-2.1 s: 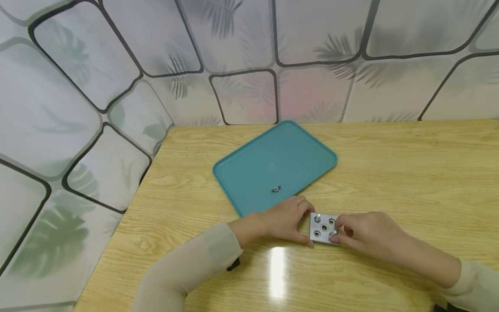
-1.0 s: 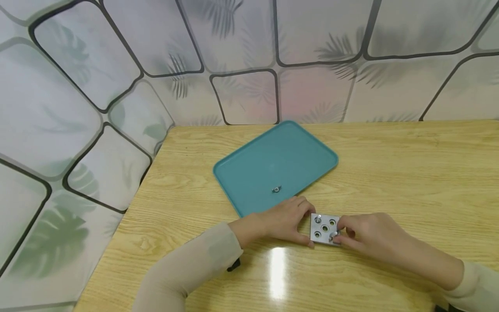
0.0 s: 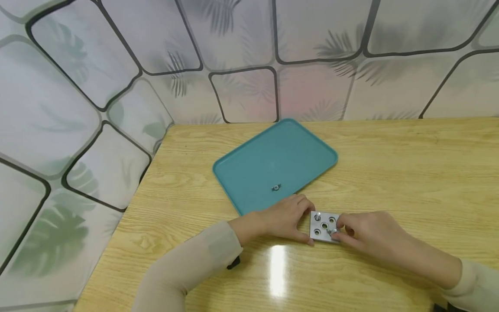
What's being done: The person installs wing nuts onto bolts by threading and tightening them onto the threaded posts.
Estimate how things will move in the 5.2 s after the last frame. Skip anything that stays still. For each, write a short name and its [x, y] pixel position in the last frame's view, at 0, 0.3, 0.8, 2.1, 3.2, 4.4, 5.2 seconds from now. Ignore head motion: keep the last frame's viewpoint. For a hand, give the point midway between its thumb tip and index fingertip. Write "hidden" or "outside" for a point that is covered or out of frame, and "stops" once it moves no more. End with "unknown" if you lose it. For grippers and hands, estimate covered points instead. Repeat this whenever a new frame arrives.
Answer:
silver wing nut: [332, 232] [332, 232] [332, 232] [333, 233] [332, 231] [329, 242] [329, 242]
right hand: [335, 234] [338, 240] [334, 234] [339, 241] [330, 235] [310, 181] [278, 184]

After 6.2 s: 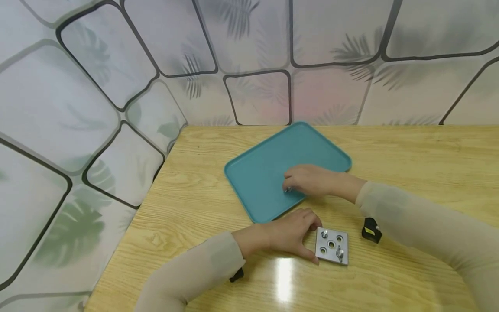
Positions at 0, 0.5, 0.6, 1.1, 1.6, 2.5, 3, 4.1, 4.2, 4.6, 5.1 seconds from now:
silver wing nut: [287, 190] [298, 181] [303, 179] [324, 186] [337, 211] [328, 223] stops
right hand: [288, 190] [299, 182] [303, 181] [323, 188] [336, 212] [327, 223] [327, 223] [325, 223] stops

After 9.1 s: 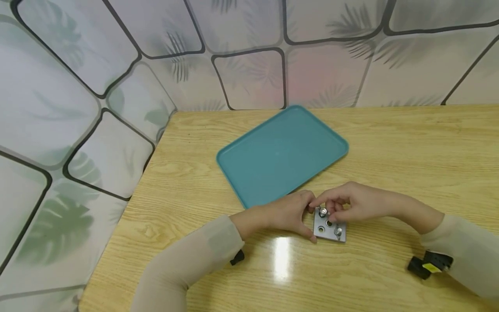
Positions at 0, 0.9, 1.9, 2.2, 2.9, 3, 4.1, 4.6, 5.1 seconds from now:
right hand: [321, 213] [323, 214] [325, 211] [325, 214] [326, 213] [323, 210] [328, 214] [325, 214] [331, 215]

